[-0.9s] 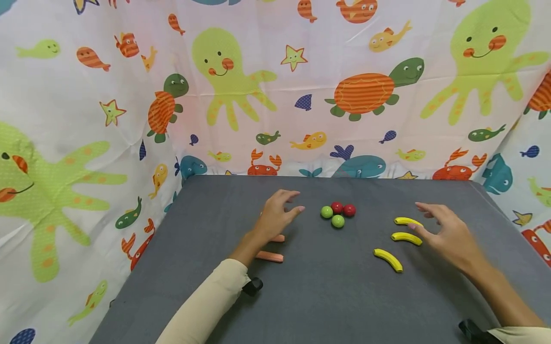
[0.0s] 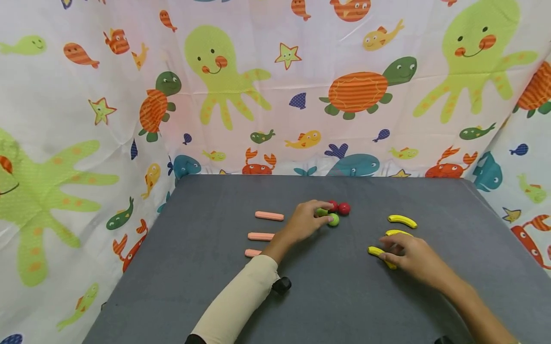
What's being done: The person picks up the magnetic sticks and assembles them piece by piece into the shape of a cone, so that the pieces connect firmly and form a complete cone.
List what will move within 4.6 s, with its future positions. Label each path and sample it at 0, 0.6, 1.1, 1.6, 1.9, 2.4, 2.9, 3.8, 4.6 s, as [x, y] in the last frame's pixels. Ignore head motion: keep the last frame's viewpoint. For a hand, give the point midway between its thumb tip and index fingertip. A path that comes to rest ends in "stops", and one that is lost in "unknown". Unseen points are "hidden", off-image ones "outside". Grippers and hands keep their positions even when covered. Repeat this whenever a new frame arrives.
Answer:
green magnetic ball: [333, 220] [333, 219] [334, 224] [336, 229] [335, 231] [339, 243] [342, 250] stops
curved yellow magnetic stick: [384, 255] [384, 256] [383, 260] [383, 260] [382, 258] [374, 256] [365, 258] [363, 264] [355, 273]
left hand: [334, 212] [336, 218] [335, 222] [338, 227] [340, 227] [343, 241] [347, 249] [346, 251] [339, 263]
right hand: [379, 250] [378, 256] [377, 259] [377, 260] [376, 258] [368, 256] [360, 256] [358, 260] [345, 249]

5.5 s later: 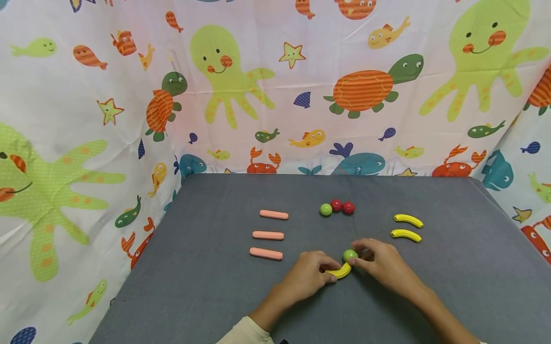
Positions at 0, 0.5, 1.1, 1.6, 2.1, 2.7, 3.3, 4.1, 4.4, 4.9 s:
green magnetic ball: [350, 256] [350, 260] [346, 265] stops
curved yellow magnetic stick: [406, 233] [406, 233] [406, 233] [406, 233] [406, 233] [405, 233] [403, 241] [394, 244] [384, 246] [368, 250]
right hand: [349, 254] [349, 259] [349, 263] [360, 252] [382, 237] [397, 231] [398, 235] [390, 241] [380, 241] [365, 244]

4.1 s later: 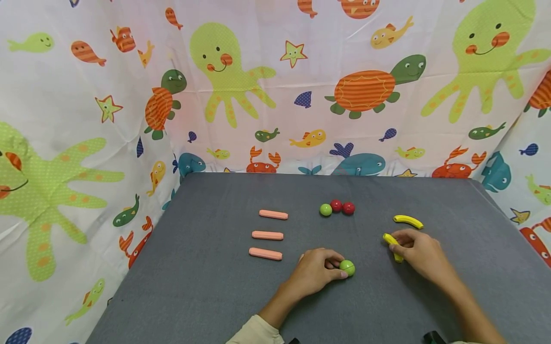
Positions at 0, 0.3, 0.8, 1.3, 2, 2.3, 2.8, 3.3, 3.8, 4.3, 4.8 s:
green magnetic ball: [347, 268] [347, 267] [347, 269] [348, 269] [348, 270] [348, 270] [349, 269] [354, 265] [357, 262] stops
curved yellow magnetic stick: hidden hidden hidden hidden hidden [335, 274] [333, 277] [346, 281] [357, 282] [358, 284] [360, 286]
curved yellow magnetic stick: [394, 246] [384, 247] [369, 251] [362, 253] [360, 254] [358, 254] [356, 252] [351, 246] [346, 244] stops
left hand: [348, 267] [347, 267] [348, 267] [348, 268] [348, 268] [344, 271] [331, 275] [340, 283] [350, 285] [349, 274] [332, 223]
right hand: [390, 242] [380, 242] [366, 245] [359, 247] [358, 248] [357, 249] [355, 247] [350, 242] [345, 239] stops

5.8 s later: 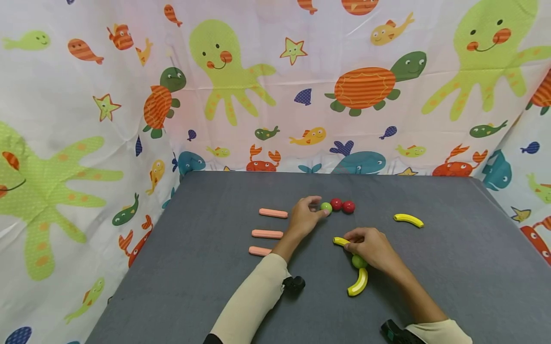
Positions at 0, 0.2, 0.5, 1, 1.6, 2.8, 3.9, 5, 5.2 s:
green magnetic ball: [359, 261] [359, 261] [359, 261] [358, 261] [359, 261] [357, 260] [357, 260] [356, 268] [353, 274]
green magnetic ball: [325, 208] [325, 207] [325, 207] [325, 209] [321, 212] [328, 232] [332, 234] [340, 235] [345, 239]
curved yellow magnetic stick: [360, 284] [360, 284] [359, 284] [360, 284] [358, 283] [352, 282] [351, 282] [342, 280] [332, 276]
curved yellow magnetic stick: [346, 244] [346, 244] [346, 244] [346, 243] [347, 242] [349, 240] [348, 240] [355, 251] [357, 257]
left hand: [326, 204] [328, 204] [329, 204] [329, 206] [325, 210] [333, 231] [334, 240] [337, 274] [328, 265]
right hand: [345, 242] [346, 242] [345, 242] [344, 243] [345, 242] [346, 239] [339, 232] [339, 232] [343, 235]

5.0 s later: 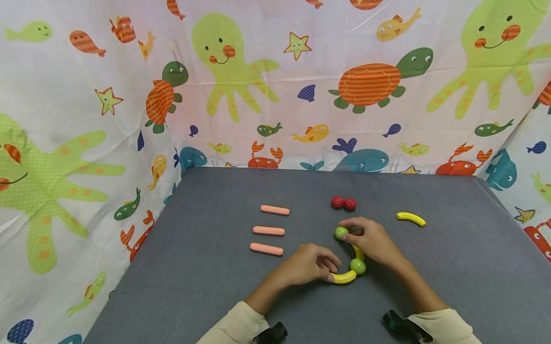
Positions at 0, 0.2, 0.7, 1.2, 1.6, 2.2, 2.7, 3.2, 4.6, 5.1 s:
green magnetic ball: [358, 267] [354, 272] [344, 274] [326, 267] [320, 264] [313, 255] hidden hidden hidden hidden
green magnetic ball: [342, 233] [348, 237] [356, 243] [357, 252] [355, 257] [350, 261] [350, 262] [350, 262] [350, 266] [351, 267]
curved yellow magnetic stick: [343, 278] [334, 274] [325, 265] [316, 251] [314, 247] [315, 238] stops
curved yellow magnetic stick: [357, 249] [359, 256] [359, 264] [346, 271] [340, 272] [330, 268] [334, 270] [334, 270] hidden hidden
left hand: [339, 272] [330, 263] [326, 252] [320, 238] [322, 237] [323, 229] [340, 239] [352, 254] [354, 262] [354, 263]
right hand: [341, 230] [345, 233] [352, 240] [353, 250] [353, 256] [348, 261] [358, 244] [378, 225] [408, 210] [406, 217]

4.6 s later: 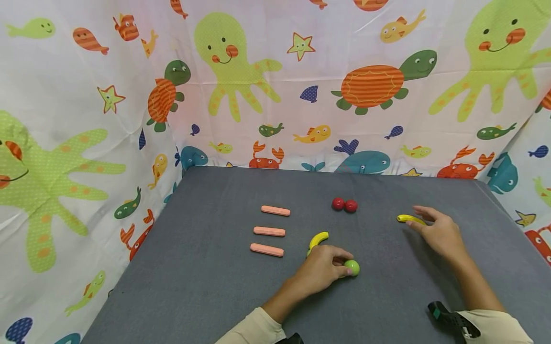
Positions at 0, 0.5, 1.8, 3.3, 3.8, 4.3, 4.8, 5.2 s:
green magnetic ball: hidden hidden hidden hidden [316, 257] [325, 268] [334, 271] [333, 269]
green magnetic ball: [351, 268] [352, 269] [351, 267] [352, 267] [353, 267] [362, 263] [367, 260] [369, 262]
curved yellow magnetic stick: [317, 239] [317, 239] [316, 238] [320, 235] [318, 238] [320, 249] [325, 253] [326, 250]
curved yellow magnetic stick: hidden hidden hidden [333, 273] [332, 272] [346, 276] [354, 276] [354, 277]
curved yellow magnetic stick: [412, 220] [409, 222] [381, 242] [364, 252] [364, 252] [361, 244] stops
left hand: [355, 264] [355, 265] [355, 263] [348, 250] [325, 236] [325, 243] [329, 246] [330, 244]
right hand: [409, 213] [407, 219] [378, 235] [362, 246] [359, 245] [358, 241] stops

